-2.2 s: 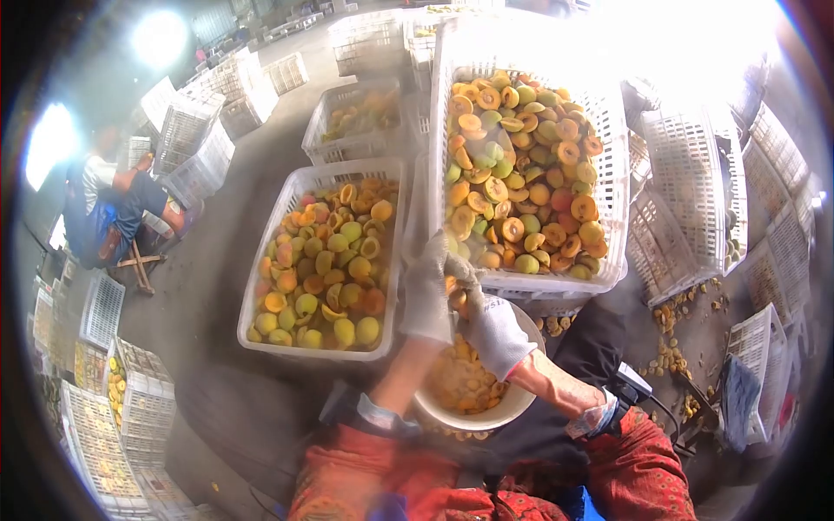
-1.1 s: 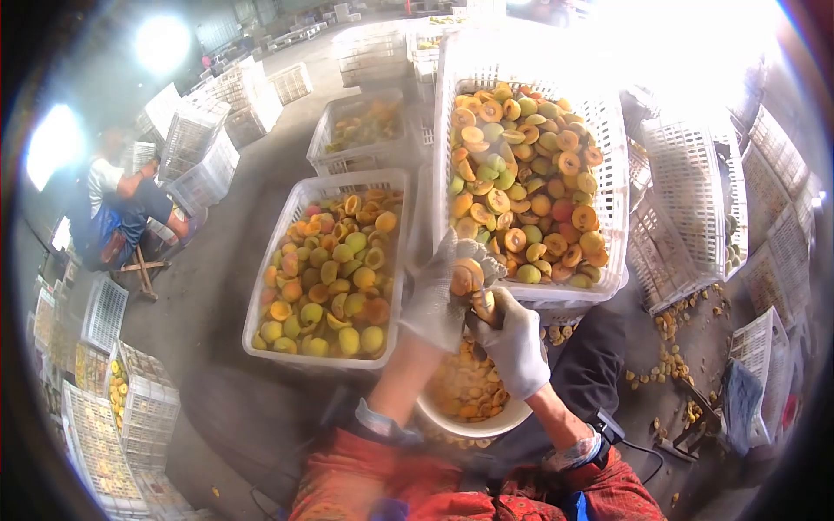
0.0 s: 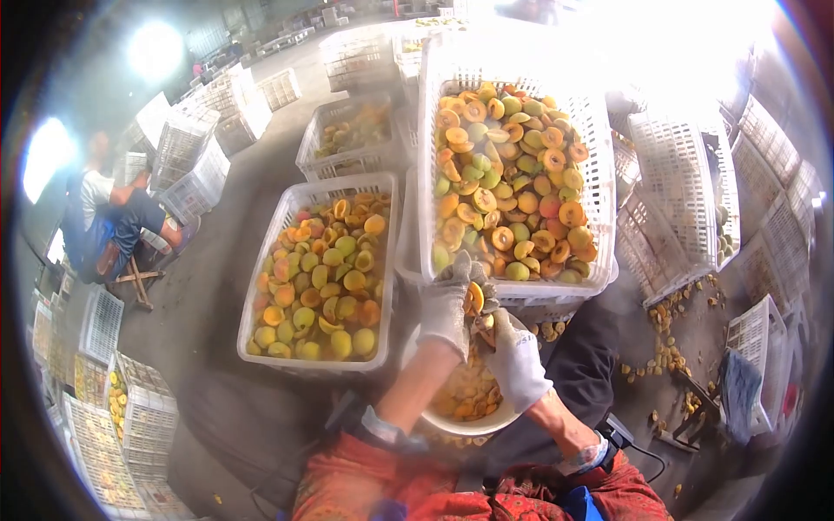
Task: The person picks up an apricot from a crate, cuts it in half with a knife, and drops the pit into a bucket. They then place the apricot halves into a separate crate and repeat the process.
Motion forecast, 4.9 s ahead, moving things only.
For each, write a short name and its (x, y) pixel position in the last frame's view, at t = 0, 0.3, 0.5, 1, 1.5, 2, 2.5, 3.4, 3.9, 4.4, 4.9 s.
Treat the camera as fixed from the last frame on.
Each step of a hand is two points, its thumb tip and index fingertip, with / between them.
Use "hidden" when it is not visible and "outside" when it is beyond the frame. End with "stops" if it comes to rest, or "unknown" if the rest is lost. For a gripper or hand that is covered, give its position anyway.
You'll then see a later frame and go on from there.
wooden-handled pitting knife: (483, 322) (489, 328) (492, 329) (491, 326) (508, 309) (479, 314) (472, 325) (480, 369) (494, 304) (506, 221) (457, 284)
apricot half: (473, 298) (480, 300) (481, 296) (479, 296) (476, 296) (463, 300) (458, 304) (422, 305) hidden hidden hidden
apricot half: hidden hidden hidden hidden hidden hidden hidden hidden hidden (480, 248) (430, 271)
left hand: (465, 262)/(476, 268) (481, 263)/(484, 265) (479, 262)/(487, 266) (500, 280)/(500, 279) (446, 248)/(493, 267) (429, 253)/(474, 276) (435, 250)/(471, 286) (400, 250)/(414, 269) (366, 228)/(366, 222) (445, 253)/(452, 248) (404, 234)/(439, 236)
right hand: (477, 333)/(481, 324) (480, 353)/(482, 340) (483, 343)/(485, 341) (489, 352)/(495, 334) (504, 331)/(513, 304) (484, 335)/(487, 311) (467, 342)/(469, 328) (501, 379)/(488, 364) (509, 231)/(511, 225) (486, 245)/(490, 231) (461, 303)/(463, 280)

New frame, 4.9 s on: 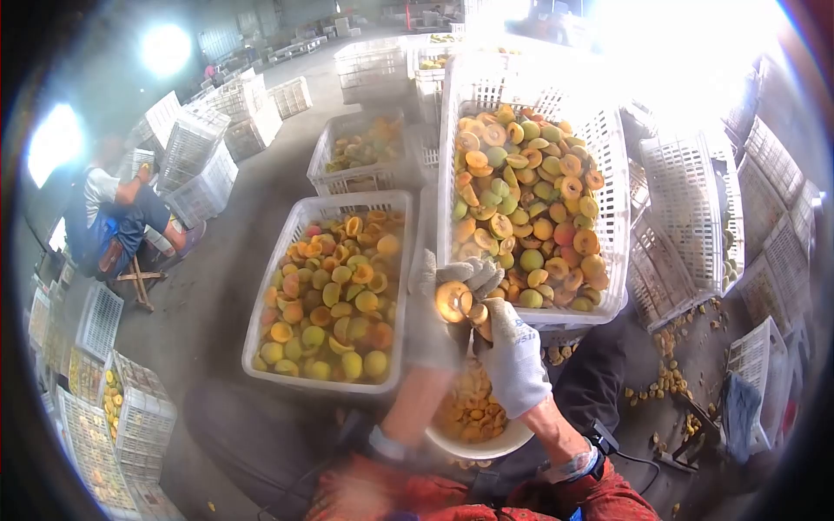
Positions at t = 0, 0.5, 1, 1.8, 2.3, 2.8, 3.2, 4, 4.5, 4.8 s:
wooden-handled pitting knife: (478, 314) (471, 318) (487, 341) (491, 353) (507, 384) (513, 389) (517, 392) (533, 301) (539, 250) (534, 254)
apricot half: (452, 301) (454, 309) (467, 319) (480, 328) (441, 305) (408, 285) (388, 273) hidden hidden hidden
left hand: (429, 262)/(463, 265) (432, 263)/(472, 282) (462, 267)/(493, 301) (481, 268)/(496, 315) (498, 321)/(498, 336) (480, 311)/(490, 340) (358, 247)/(392, 234) (464, 291)/(477, 289) (459, 287)/(475, 289) (449, 287)/(463, 286)
right hand: (481, 333)/(484, 310) (472, 343)/(479, 319) (476, 363)/(479, 341) (476, 370)/(470, 341) (493, 389)/(487, 363) (498, 405)/(488, 391) (522, 410)/(512, 403) (531, 263)/(536, 260) (531, 270)/(533, 264) (496, 291)/(498, 279)

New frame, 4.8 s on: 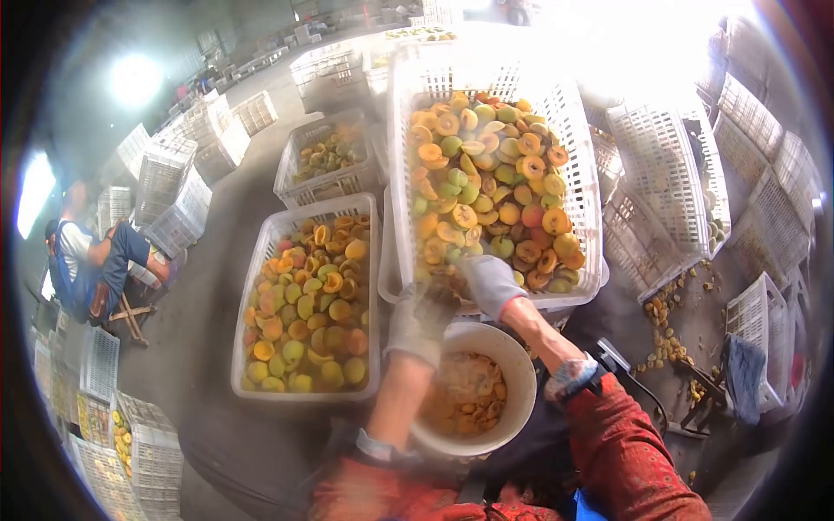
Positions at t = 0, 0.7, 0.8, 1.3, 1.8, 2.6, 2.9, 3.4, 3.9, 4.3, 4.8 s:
wooden-handled pitting knife: (498, 241) (474, 260) (475, 286) (445, 309) (448, 323) (458, 353) (484, 387) (482, 344) (477, 289) (465, 319) (450, 324)
apricot half: hidden (426, 296) (420, 294) (424, 301) (427, 306) (437, 335) (466, 365) hidden hidden hidden hidden
apricot half: hidden hidden hidden hidden hidden hidden hidden hidden (458, 312) (429, 306) (431, 315)
left hand: (412, 287)/(428, 283) (439, 284)/(443, 273) (423, 275)/(431, 265) (402, 275)/(430, 273) (406, 279)/(434, 282) (411, 288)/(445, 297) (475, 325)/(464, 316) (340, 281)/(363, 274) (443, 280)/(464, 277) (407, 273)/(436, 277) (407, 283)/(437, 295)
right hand: (467, 283)/(468, 271) (461, 297)/(457, 268) (469, 302)/(467, 277) (459, 331)/(455, 307) (447, 343)/(452, 331) (453, 377)/(454, 367) (485, 404)/(476, 387) (517, 277)/(514, 265) (474, 312)/(458, 289) (471, 335)/(470, 310) (456, 340)/(454, 308)

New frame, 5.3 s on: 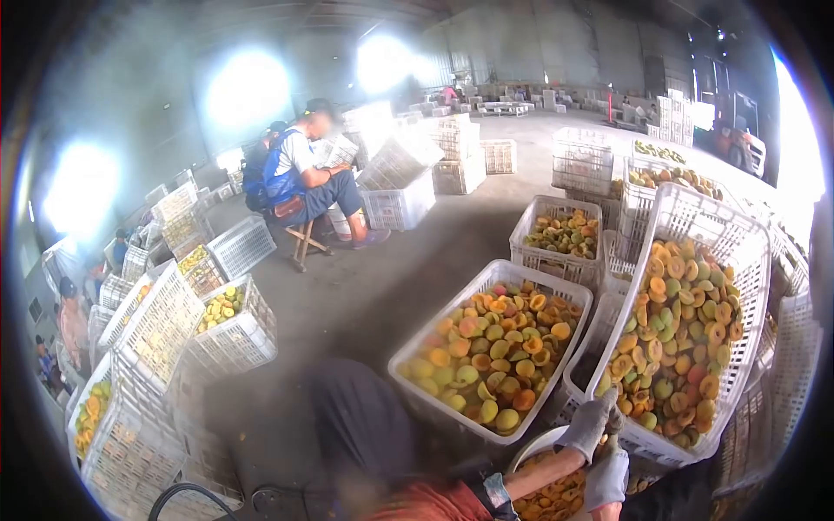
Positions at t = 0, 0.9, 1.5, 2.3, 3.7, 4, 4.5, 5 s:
wooden-handled pitting knife: (608, 440) (603, 470) (622, 465) (626, 428) (659, 390) (627, 405) (620, 408) (610, 413)
apricot half: hidden hidden hidden hidden (608, 377) (620, 380) (617, 390) (613, 396)
left hand: (620, 392)/(622, 420) (624, 404)/(611, 438) (538, 332)/(554, 329) (562, 363)/(574, 364) (601, 367)/(617, 368) (615, 360)/(629, 364) (612, 355)/(630, 368) (613, 360)/(629, 384)
right hand: (595, 445)/(597, 436) (594, 485)/(596, 464) (624, 471)/(624, 468) (623, 434)/(630, 418) (645, 403)/(658, 381) (623, 417)/(634, 403) (613, 422)/(624, 407) (602, 439)/(615, 418)

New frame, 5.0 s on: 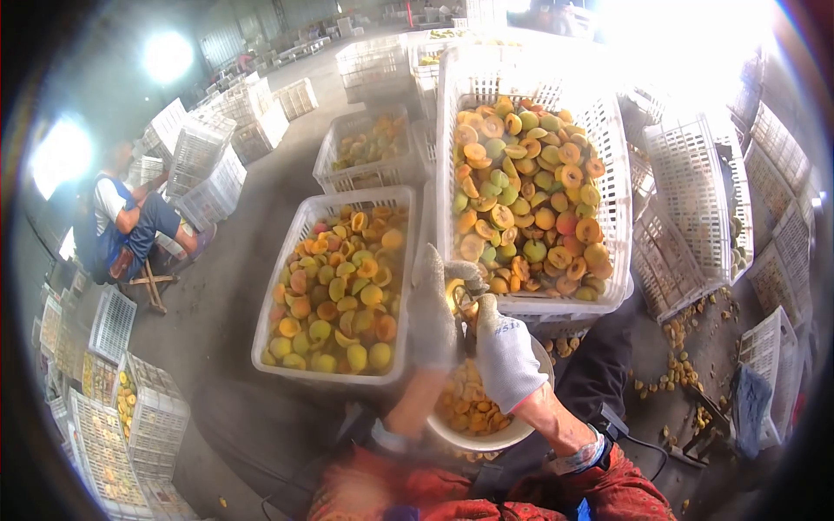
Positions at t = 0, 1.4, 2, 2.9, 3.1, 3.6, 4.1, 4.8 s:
wooden-handled pitting knife: (469, 310) (485, 321) (490, 331) (493, 358) (502, 362) (518, 369) (508, 335) (484, 268)
apricot half: (455, 294) (478, 301) (483, 308) (483, 343) (454, 322) (402, 283) hidden hidden
left hand: (430, 256)/(469, 273) (471, 269)/(485, 271) (472, 267)/(495, 280) (487, 272)/(496, 320) (492, 278)/(499, 323) (381, 262)/(402, 260) (381, 267)/(393, 262) (444, 266)/(466, 260)
right hand: (476, 340)/(478, 313) (487, 353)/(490, 317) (487, 355)/(493, 330) (488, 381)/(490, 373) (489, 379)/(491, 361) (522, 378)/(521, 371) (474, 279)/(472, 259) (467, 288)/(460, 271)

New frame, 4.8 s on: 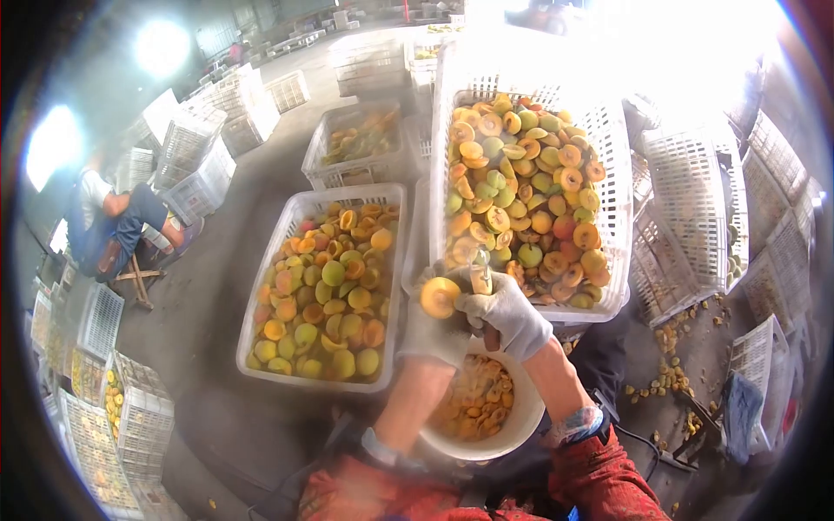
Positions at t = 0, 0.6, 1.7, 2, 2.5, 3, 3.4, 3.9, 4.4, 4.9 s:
wooden-handled pitting knife: (481, 277) (466, 307) (473, 321) (494, 321) (496, 321) (475, 324) (468, 333) (485, 349) (497, 344) (495, 368)
apricot half: (439, 297) (444, 299) (451, 307) (477, 306) (471, 300) (446, 318) (449, 328) (475, 341) (491, 329) (487, 349)
left hand: (438, 274)/(461, 268) (427, 269)/(457, 267) (444, 283)/(471, 281) (466, 284)/(484, 269) (452, 275)/(472, 263) (448, 288)/(450, 291) (429, 280)/(449, 290) (455, 288)/(478, 315) (461, 278)/(500, 296) (465, 298)/(499, 327)
right hand: (462, 299)/(455, 279) (477, 327)/(474, 303) (464, 346)/(468, 333) (485, 339)/(481, 326) (491, 342)/(500, 316) (482, 350)/(492, 325) (472, 359)/(473, 332) (487, 369)/(484, 350) (502, 370)/(501, 344) (485, 385)/(489, 377)

